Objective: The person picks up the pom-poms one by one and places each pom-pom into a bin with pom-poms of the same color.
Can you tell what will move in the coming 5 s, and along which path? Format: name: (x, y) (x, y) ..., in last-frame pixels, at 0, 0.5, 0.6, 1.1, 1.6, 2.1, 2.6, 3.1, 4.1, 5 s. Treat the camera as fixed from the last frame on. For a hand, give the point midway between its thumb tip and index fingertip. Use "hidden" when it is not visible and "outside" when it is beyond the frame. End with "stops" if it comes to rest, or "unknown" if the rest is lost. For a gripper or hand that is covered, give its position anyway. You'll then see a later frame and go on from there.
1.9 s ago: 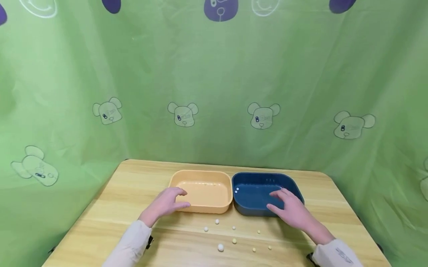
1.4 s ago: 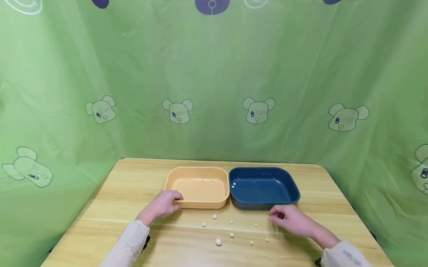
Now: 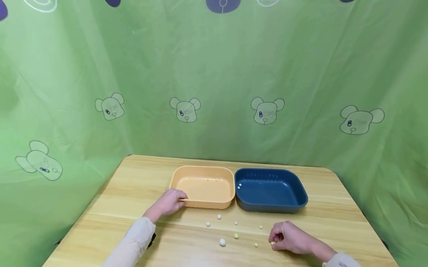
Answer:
small yellow pom-pom: (273, 243) (273, 243) (273, 244) (273, 243) (274, 241) (271, 233) (263, 223) (252, 212) (238, 199) (228, 196)
right hand: (280, 243) (281, 244) (281, 243) (282, 242) (282, 240) (280, 233) (272, 223) (262, 213) (248, 200) (238, 196)

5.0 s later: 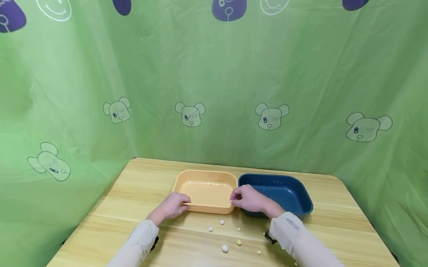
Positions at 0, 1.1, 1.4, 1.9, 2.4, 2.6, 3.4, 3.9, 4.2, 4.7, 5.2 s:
small yellow pom-pom: (231, 200) (226, 198) (226, 196) (225, 192) (224, 189) (223, 187) (230, 193) stops
right hand: (241, 201) (236, 197) (236, 195) (236, 192) (234, 189) (234, 188) (239, 185) (257, 196) (268, 207) (280, 224) (278, 233)

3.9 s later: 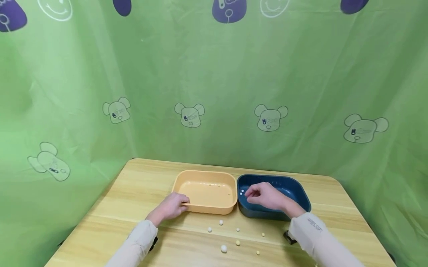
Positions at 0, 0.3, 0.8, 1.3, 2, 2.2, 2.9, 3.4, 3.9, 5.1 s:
right hand: (256, 197) (267, 207) (278, 224) (276, 233) (274, 235) (274, 235) (273, 236) (273, 236) (275, 235) (272, 228)

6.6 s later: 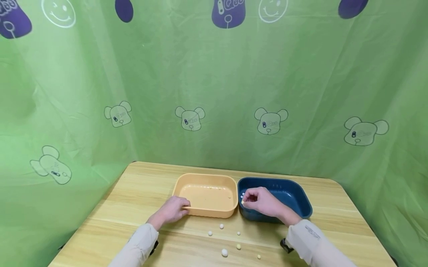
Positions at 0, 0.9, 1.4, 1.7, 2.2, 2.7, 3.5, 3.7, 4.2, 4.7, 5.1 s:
small yellow pom-pom: (243, 202) (232, 196) (229, 195) (225, 194) (223, 193) (221, 191) (218, 190) (219, 189) (209, 190) stops
right hand: (253, 203) (242, 195) (239, 195) (237, 194) (235, 193) (233, 191) (231, 189) (230, 189) (231, 188) (243, 194) (254, 212)

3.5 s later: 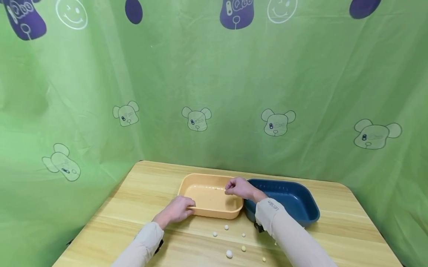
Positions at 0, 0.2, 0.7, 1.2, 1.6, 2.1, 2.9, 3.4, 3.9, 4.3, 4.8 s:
small yellow pom-pom: (225, 191) (225, 190) (215, 189) stops
right hand: (236, 191) (236, 190) (237, 190) (249, 196) (260, 214) (273, 241) (275, 256) (272, 256) stops

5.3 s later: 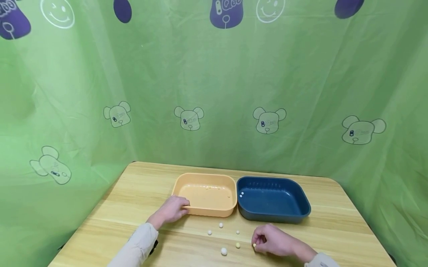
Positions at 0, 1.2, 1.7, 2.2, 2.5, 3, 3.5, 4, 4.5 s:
small yellow pom-pom: (254, 245) (247, 230) (245, 222) (241, 217) (237, 213) (231, 208) (227, 206) (223, 202) (223, 200)
right hand: (264, 245) (257, 229) (254, 223) (249, 217) (246, 212) (240, 208) (238, 205) (233, 203) (233, 200)

